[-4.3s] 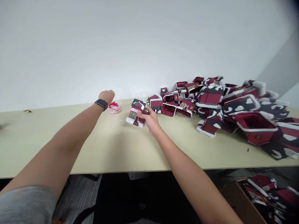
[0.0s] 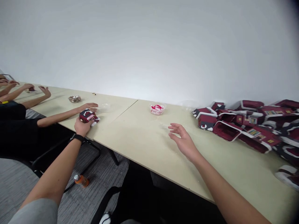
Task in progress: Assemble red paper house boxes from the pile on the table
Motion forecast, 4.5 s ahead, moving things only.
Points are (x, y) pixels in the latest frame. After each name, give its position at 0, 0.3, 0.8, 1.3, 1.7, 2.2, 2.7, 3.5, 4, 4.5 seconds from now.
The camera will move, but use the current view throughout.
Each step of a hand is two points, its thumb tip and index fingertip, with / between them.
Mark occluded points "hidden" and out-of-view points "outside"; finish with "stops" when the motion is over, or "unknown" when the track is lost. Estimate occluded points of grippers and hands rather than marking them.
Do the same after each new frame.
red paper house box: (89, 116) (91, 115) (93, 112) (85, 107) (85, 107) hidden hidden hidden hidden hidden
empty clear plastic container: (106, 108) (106, 108) (106, 108) (110, 107) (127, 103) (132, 99) stops
left hand: (94, 120)/(85, 118) (95, 118)/(85, 117) (93, 116)/(88, 115) (111, 107)/(110, 107) (127, 104)/(125, 104) (150, 104)/(151, 105) (174, 115)/(174, 119) (167, 113)/(171, 118) (168, 120)/(171, 113) (167, 118)/(170, 113)
right hand: (169, 133)/(170, 126) (169, 133)/(170, 126) (169, 133)/(170, 126) (169, 135)/(169, 129) (168, 136)/(167, 130) (171, 133)/(168, 128) (182, 130)/(180, 120) (180, 125)/(177, 135) (181, 131)/(179, 126) (292, 131)/(289, 122)

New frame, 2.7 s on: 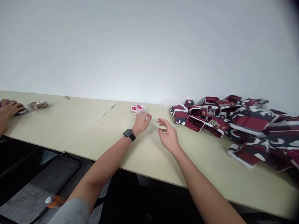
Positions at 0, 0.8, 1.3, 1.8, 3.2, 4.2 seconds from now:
red paper house box: hidden hidden hidden (242, 119) (168, 130) (167, 130)
clear bowl of red-and-white striped awnings: (137, 110) (137, 110) (137, 110) (137, 110) (137, 109) (137, 121)
left hand: (152, 114)/(153, 119) (146, 113)/(151, 118) (148, 120)/(150, 113) (147, 118)/(149, 113) (133, 109)/(132, 105) (139, 113)/(139, 115)
right hand: (159, 128)/(158, 119) (158, 123)/(155, 133) (159, 129)/(156, 125) (233, 119)/(231, 112) (166, 131)/(169, 116) (167, 131)/(172, 117)

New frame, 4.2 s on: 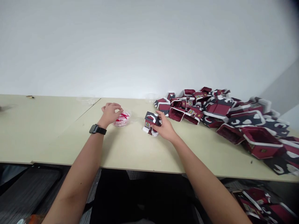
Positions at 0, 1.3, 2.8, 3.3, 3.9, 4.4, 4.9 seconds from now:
red-and-white striped awning piece: hidden (147, 116) (150, 118) (150, 118) (149, 122) (148, 122) (149, 124)
left hand: (122, 110)/(123, 112) (144, 116)/(147, 116) (145, 117)/(149, 118) (148, 119)/(148, 113) (150, 120)/(149, 116) (150, 120)/(147, 118) (151, 123)/(149, 119)
right hand: (152, 125)/(155, 112) (151, 120)/(155, 113) (150, 122)/(155, 111) (150, 121)/(154, 113) (150, 123)/(152, 114) stops

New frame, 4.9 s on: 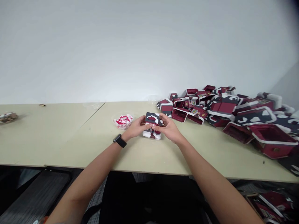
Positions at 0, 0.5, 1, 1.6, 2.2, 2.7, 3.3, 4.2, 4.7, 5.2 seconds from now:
left hand: (153, 125)/(152, 120) (156, 126)/(152, 121) (154, 126)/(152, 120) (155, 128)/(151, 124) (153, 128)/(151, 123) (139, 114)/(140, 122) (142, 115)/(135, 126) (139, 116)/(136, 124) (140, 116)/(138, 124) (161, 142)/(170, 132)
right hand: (151, 127)/(154, 116) (152, 128)/(156, 117) (151, 127)/(155, 118) (151, 129)/(154, 119) (150, 128)/(153, 119) (169, 112)/(167, 118) (174, 112)/(173, 120) (172, 125)/(172, 125) (167, 114)/(165, 122) (162, 117)/(164, 114)

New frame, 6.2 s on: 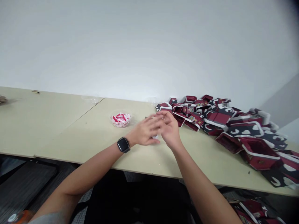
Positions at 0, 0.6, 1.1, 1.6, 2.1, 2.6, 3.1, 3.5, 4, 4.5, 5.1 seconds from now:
red paper house box: (153, 128) (153, 128) (153, 128) (153, 128) (153, 128) (153, 128) (151, 129) (151, 129) (148, 132) (109, 146) (107, 138)
red-and-white striped awning piece: hidden hidden hidden hidden hidden hidden (149, 128) (149, 129) (148, 132) (112, 145) (108, 139)
left hand: (159, 141)/(168, 128) (153, 126)/(157, 119) (157, 129)/(157, 118) (157, 141)/(171, 136) (159, 139)/(169, 132) (155, 130)/(161, 118) (152, 132)/(151, 115) (153, 130)/(151, 122) (152, 137)/(149, 123) (114, 145)/(108, 134) (109, 139)/(98, 127)
right hand: (157, 120)/(158, 115) (146, 133)/(137, 128) (131, 147)/(121, 142) (159, 117)/(156, 117) (161, 118)/(158, 119) (163, 118)/(159, 118) (157, 117)/(157, 115) (151, 121)/(151, 117) (154, 117)/(153, 115) (155, 115)/(153, 117) (151, 118)/(151, 119)

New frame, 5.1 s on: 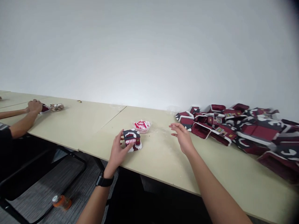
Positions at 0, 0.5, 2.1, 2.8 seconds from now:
red paper house box: (132, 140) (129, 136) (73, 114) hidden
red-and-white striped awning piece: (131, 141) (125, 137) hidden hidden
left hand: (132, 141)/(124, 130) (134, 141)/(121, 129) (102, 118)/(103, 122) (171, 123)/(175, 120)

